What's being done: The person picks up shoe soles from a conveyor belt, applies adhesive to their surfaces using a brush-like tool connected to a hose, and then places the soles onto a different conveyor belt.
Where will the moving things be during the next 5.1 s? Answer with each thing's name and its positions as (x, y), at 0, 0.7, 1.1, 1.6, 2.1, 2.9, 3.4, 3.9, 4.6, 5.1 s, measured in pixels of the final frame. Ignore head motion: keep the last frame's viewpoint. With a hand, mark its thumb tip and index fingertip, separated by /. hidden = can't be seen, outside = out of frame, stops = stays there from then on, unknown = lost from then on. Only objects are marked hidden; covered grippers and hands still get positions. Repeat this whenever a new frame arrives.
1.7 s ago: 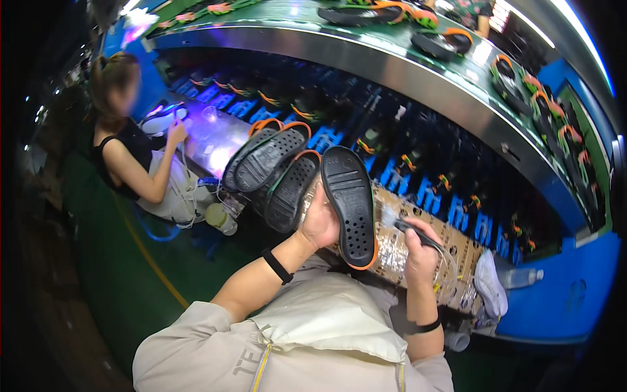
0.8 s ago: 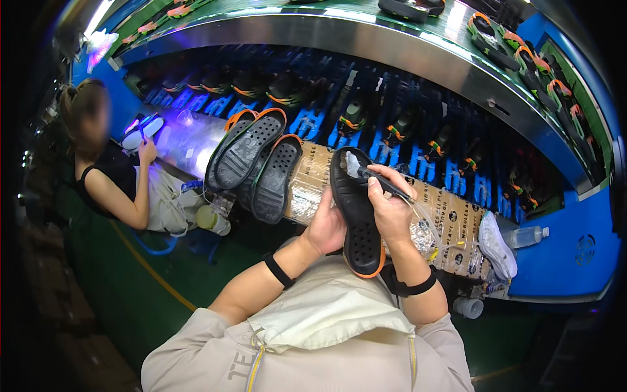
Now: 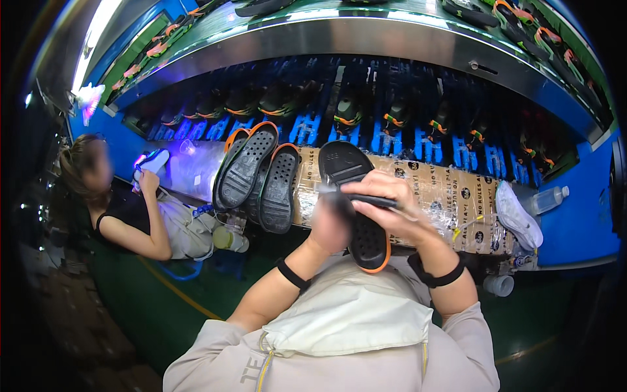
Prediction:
black shoe sole with orange and green trim: (355, 204) (334, 193) (305, 167) (310, 142) (387, 146) (323, 160) (351, 212) (358, 189) (354, 187) (340, 175)
glue brush with hose: (364, 200) (360, 214) (352, 219) (368, 207) (380, 209) (427, 185) (404, 186) (374, 217) (375, 157) (346, 189)
left hand: (323, 183)/(363, 176) (296, 169)/(339, 155) (272, 152)/(327, 141) (262, 122)/(340, 114) (385, 105)/(394, 143) (275, 143)/(321, 130) (328, 205)/(364, 208) (334, 195)/(366, 185) (324, 187)/(361, 174) (308, 181)/(352, 168)
right hand: (358, 206)/(350, 189) (357, 219)/(349, 204) (348, 236)/(340, 220) (361, 230)/(349, 211) (375, 227)/(359, 212) (419, 190)/(418, 176) (395, 186)/(394, 181) (363, 215)/(362, 206) (360, 168)/(359, 151) (344, 198)/(337, 182)

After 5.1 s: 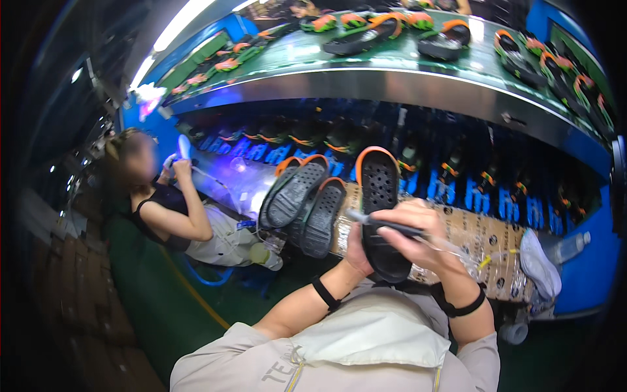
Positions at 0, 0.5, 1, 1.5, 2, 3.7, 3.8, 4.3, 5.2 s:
black shoe sole with orange and green trim: (382, 212) (380, 188) (364, 170) (382, 161) (440, 185) (317, 36) (309, 37) stops
glue brush with hose: (387, 224) (389, 245) (394, 257) (416, 258) (425, 257) (468, 226) (464, 231) (463, 244) hidden
left hand: (353, 214)/(394, 207) (357, 195)/(389, 185) (326, 178)/(381, 169) (341, 165)/(403, 167) (405, 169)/(428, 181) (292, 72)/(341, 52) (339, 79)/(369, 82) (323, 50)/(298, 38) (246, 61)/(241, 53)
right hand: (384, 232)/(380, 217) (387, 250)/(378, 235) (395, 266)/(382, 250) (405, 279)/(399, 261) (419, 281)/(407, 263) (466, 234)/(470, 218) (461, 238)/(464, 225) (460, 246)/(463, 234) unknown

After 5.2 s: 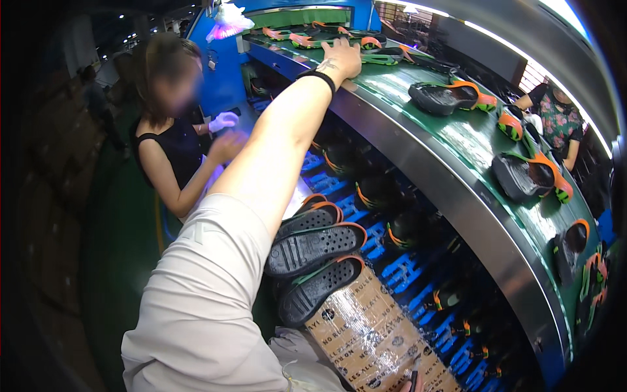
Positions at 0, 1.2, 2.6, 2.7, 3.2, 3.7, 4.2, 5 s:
black shoe sole with orange and green trim: (374, 56) (351, 185) (373, 380) (373, 381) (385, 357) (372, 329) (393, 331) (436, 369)
glue brush with hose: hidden (422, 376) (419, 387) (415, 385) outside outside outside outside
left hand: (354, 56)/(354, 44) (352, 193)/(365, 184) (372, 351)/(396, 352) (373, 357)/(398, 360) (378, 327)/(403, 331) (353, 292)/(407, 326) (359, 284)/(437, 328) (478, 358)/(446, 366)

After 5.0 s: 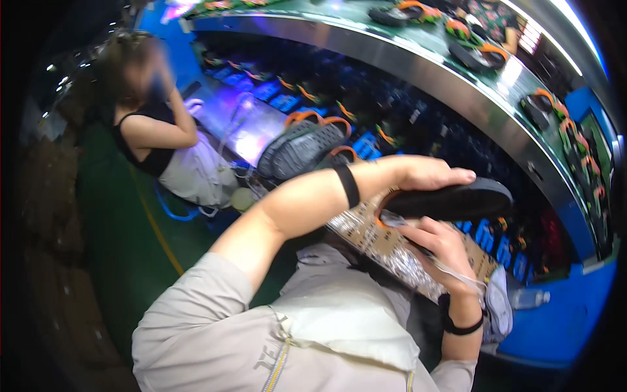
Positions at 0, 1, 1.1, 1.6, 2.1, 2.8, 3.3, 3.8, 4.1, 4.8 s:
black shoe sole with orange and green trim: (446, 202) (372, 233) (372, 234) (399, 221) (396, 223) (397, 198) (400, 170) (410, 155) (424, 158) (451, 209)
glue brush with hose: (411, 235) (450, 248) (444, 245) (413, 236) (429, 209) (405, 234) (413, 233) (432, 240) (427, 249) (418, 265)
left hand: (473, 174)/(454, 202) (345, 201)/(378, 229) (353, 214)/(380, 234) (373, 211)/(404, 220) (373, 212)/(406, 217) (370, 192)/(407, 202) (375, 167)/(414, 179) (379, 146)/(431, 162) (392, 144)/(438, 171) (426, 177)/(439, 191)
right hand: (409, 248)/(403, 229) (445, 247)/(447, 240) (438, 243)/(437, 238) (407, 232)/(412, 223) (424, 206)/(432, 196) (392, 233)/(395, 218) (398, 240)/(403, 226) (420, 245)/(427, 228) (412, 257)/(415, 240) (412, 272)/(410, 255)

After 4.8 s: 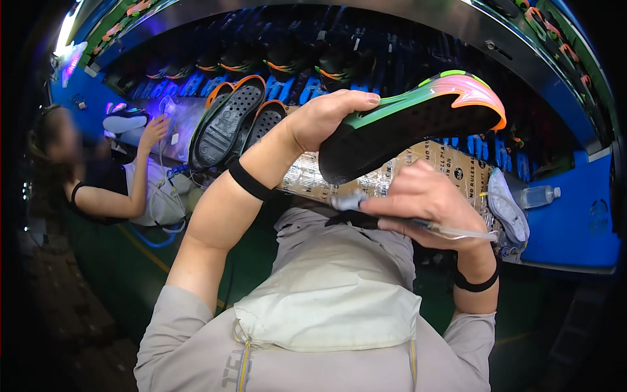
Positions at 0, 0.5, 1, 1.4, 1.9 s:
black shoe sole with orange and green trim: (409, 125) (379, 164) (366, 156) (350, 146) (335, 141)
glue brush with hose: (387, 212) (454, 132) (418, 186) (392, 193) (432, 169)
left hand: (362, 98)/(387, 109) (356, 143)/(394, 161) (334, 137)/(380, 147) (316, 131)/(362, 135) (292, 120)/(341, 128)
right hand: (383, 222)/(370, 203) (446, 137)/(444, 124) (397, 188)/(397, 167) (393, 206)/(386, 183) (427, 167)/(429, 156)

